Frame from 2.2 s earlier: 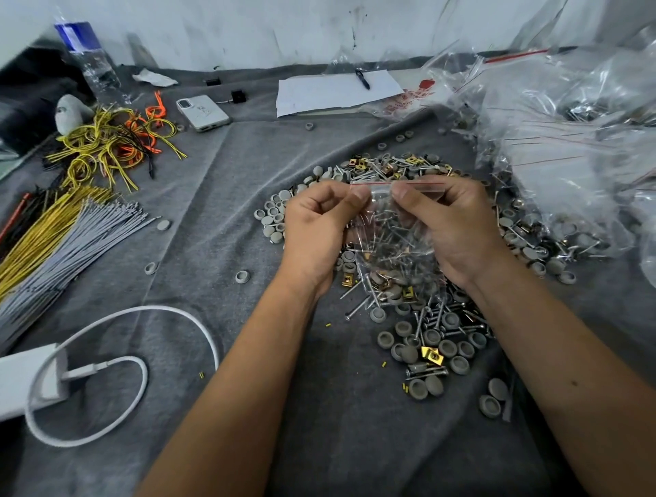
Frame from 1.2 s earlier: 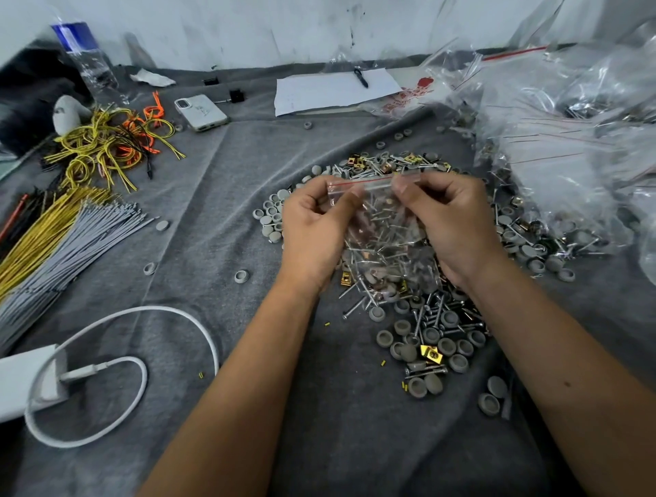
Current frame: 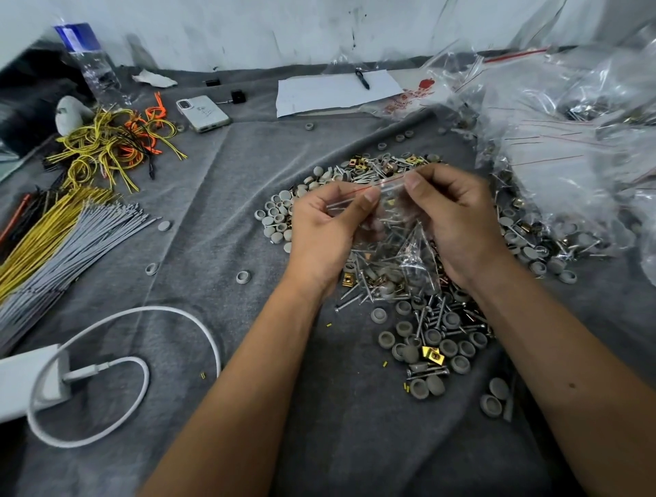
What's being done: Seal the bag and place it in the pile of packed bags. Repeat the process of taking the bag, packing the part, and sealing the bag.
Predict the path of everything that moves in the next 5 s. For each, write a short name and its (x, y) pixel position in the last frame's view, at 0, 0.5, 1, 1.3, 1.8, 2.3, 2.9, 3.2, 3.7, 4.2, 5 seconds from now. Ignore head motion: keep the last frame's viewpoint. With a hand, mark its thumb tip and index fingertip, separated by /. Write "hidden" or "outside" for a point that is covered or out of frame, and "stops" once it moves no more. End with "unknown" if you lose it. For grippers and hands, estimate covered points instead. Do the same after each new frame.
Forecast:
small clear zip bag with red stripe: (394, 225) (395, 223) (560, 153) hidden hidden hidden hidden hidden hidden hidden hidden
small clear zip bag with red stripe: hidden hidden hidden hidden hidden outside (299, 105) (362, 218) (385, 203) (358, 184) (361, 176)
left hand: (373, 199)/(375, 199) (361, 192)/(363, 202) (534, 187)/(507, 151) (570, 203)/(524, 175) (642, 244)/(642, 229) outside (287, 94)/(275, 98) (370, 209)/(365, 209) (373, 208)/(382, 201) (387, 195)/(374, 210) (370, 201)/(367, 202)
right hand: (401, 178)/(396, 186) (410, 172)/(403, 180) (601, 89)/(579, 128) outside outside outside (436, 150)/(425, 173) (369, 186)/(375, 219) (393, 210)/(379, 213) (392, 202)/(393, 205) (395, 195)/(402, 196)

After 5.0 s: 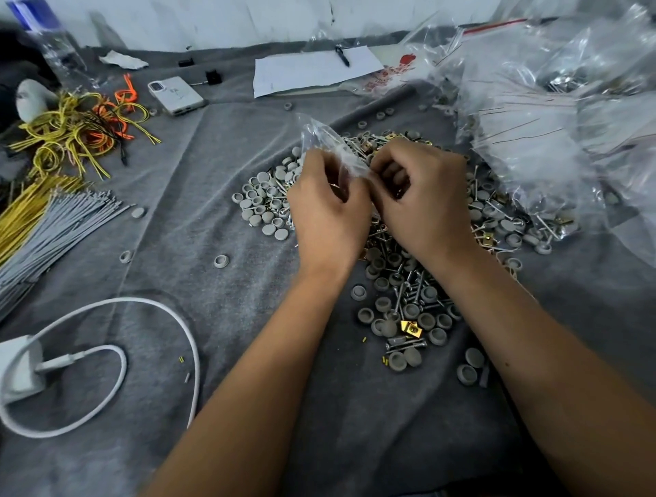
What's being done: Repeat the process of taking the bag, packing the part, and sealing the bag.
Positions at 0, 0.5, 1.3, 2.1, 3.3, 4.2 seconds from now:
small clear zip bag with red stripe: (336, 152) (297, 140) (272, 176) (313, 181) (330, 176) (317, 191)
left hand: (346, 178)/(343, 179) (289, 170)/(286, 171) (303, 189)/(297, 192) (321, 180)/(317, 197) (317, 187)/(313, 207) (299, 182)/(274, 210)
right hand: (371, 171)/(378, 171) (348, 193)/(366, 175) (335, 239)/(327, 221) (347, 209)/(341, 200) (371, 261)/(369, 248) (348, 215)/(348, 199)

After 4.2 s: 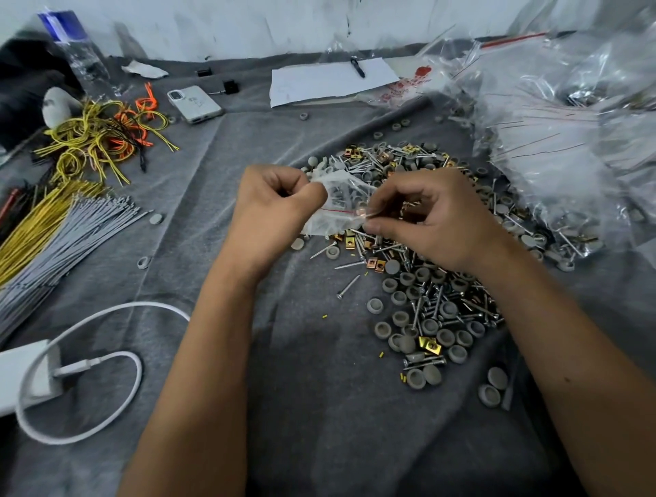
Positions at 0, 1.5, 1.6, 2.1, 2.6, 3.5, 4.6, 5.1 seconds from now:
small clear zip bag with red stripe: (336, 203) (346, 195) (342, 193) (346, 196) (348, 192) (349, 194) (350, 203) (337, 195)
round gray plastic cap: (375, 305) (375, 305) (375, 305) (372, 301) (362, 207) hidden hidden hidden
left hand: (318, 194)/(293, 221) (340, 187)/(327, 217) (334, 183)/(319, 216) (335, 198)/(328, 217) (345, 203)/(342, 222) (336, 202)/(332, 223) (331, 191)/(328, 206) (318, 186)/(315, 201)
right hand: (366, 227)/(367, 211) (379, 258)/(377, 246) (378, 282)/(373, 267) (364, 304)/(368, 290) (366, 210)/(370, 197) (373, 272)/(379, 256) (378, 201)/(376, 190) (367, 290)/(363, 278)

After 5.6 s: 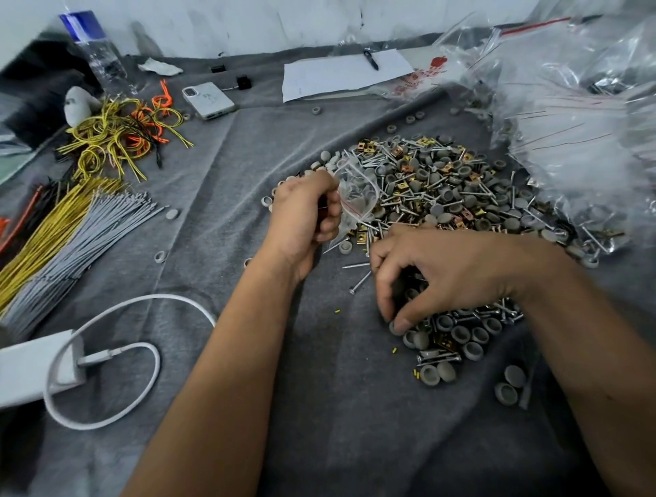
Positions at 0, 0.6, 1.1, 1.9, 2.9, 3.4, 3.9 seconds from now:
small clear zip bag with red stripe: (355, 191) (366, 208) (354, 197) (357, 191) (360, 193) (335, 191) (359, 201)
round gray plastic cap: (397, 327) (373, 208) hidden hidden hidden hidden hidden
long silver screw: (356, 266) (356, 266) (356, 266) (356, 266) (356, 266) (355, 268) (368, 195)
left hand: (339, 183)/(336, 198) (353, 199)/(354, 217) (338, 187)/(337, 203) (337, 187)/(337, 204) (345, 187)/(342, 206) (322, 179)/(318, 197) (352, 192)/(341, 217)
right hand: (390, 336)/(386, 321) (378, 210)/(382, 197) (359, 235)/(370, 228) (386, 189)/(380, 167) (387, 176)/(395, 172) (346, 269)/(355, 263) (383, 193)/(376, 186)

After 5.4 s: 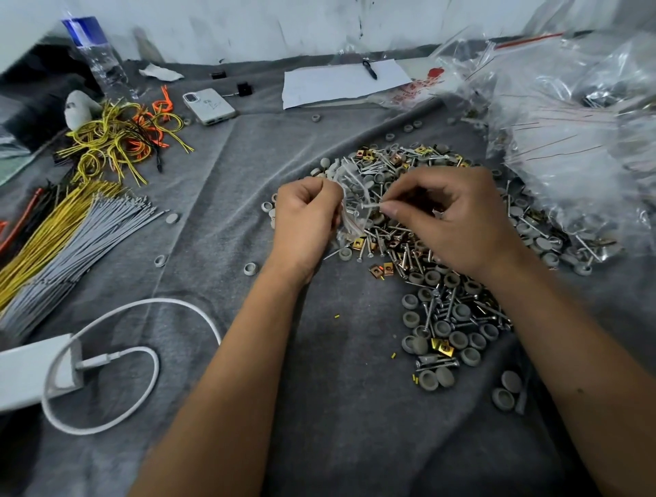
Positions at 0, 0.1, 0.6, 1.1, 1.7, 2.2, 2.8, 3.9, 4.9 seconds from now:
small clear zip bag with red stripe: (353, 203) (358, 203) (360, 210) (348, 202) (358, 205) (355, 201) (329, 193) (367, 205) (342, 198)
long silver screw: (333, 254) (333, 254) (333, 254) (333, 254) (333, 254) (333, 254) (341, 268) hidden hidden
left hand: (337, 193)/(336, 215) (344, 197)/(339, 221) (350, 200)/(343, 223) (328, 189)/(331, 209) (342, 197)/(334, 220) (340, 194)/(341, 216) (314, 182)/(312, 203) (355, 202)/(347, 221) (322, 185)/(321, 205)
right hand: (384, 207)/(384, 199) (391, 197)/(389, 187) (374, 218)/(374, 208) (363, 259)/(376, 228) (402, 169)/(401, 166) (374, 200)/(383, 184) (337, 272)/(342, 249) (384, 193)/(399, 186) (365, 280)/(370, 265)

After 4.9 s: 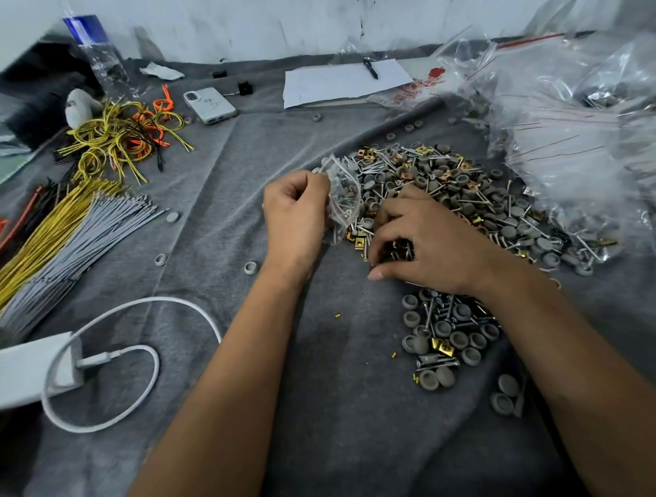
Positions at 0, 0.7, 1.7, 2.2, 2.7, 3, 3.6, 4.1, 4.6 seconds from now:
small clear zip bag with red stripe: (342, 198) (362, 207) (360, 202) stops
square copper clip nut: (374, 270) (373, 205) hidden hidden hidden hidden hidden hidden hidden
square copper clip nut: (389, 269) (389, 269) (380, 210) hidden hidden hidden hidden hidden hidden
left hand: (323, 184)/(321, 204) (351, 198)/(346, 218) (345, 195)/(335, 220) (349, 197)/(338, 220) (347, 195)/(340, 218) stops
right hand: (365, 279)/(370, 265) (379, 198)/(385, 192) (379, 214)/(387, 203) (388, 215)/(388, 205) (387, 257)/(389, 246) (385, 224)/(390, 217) (387, 212)/(392, 202) (386, 266)/(393, 258) (386, 270)/(392, 262)

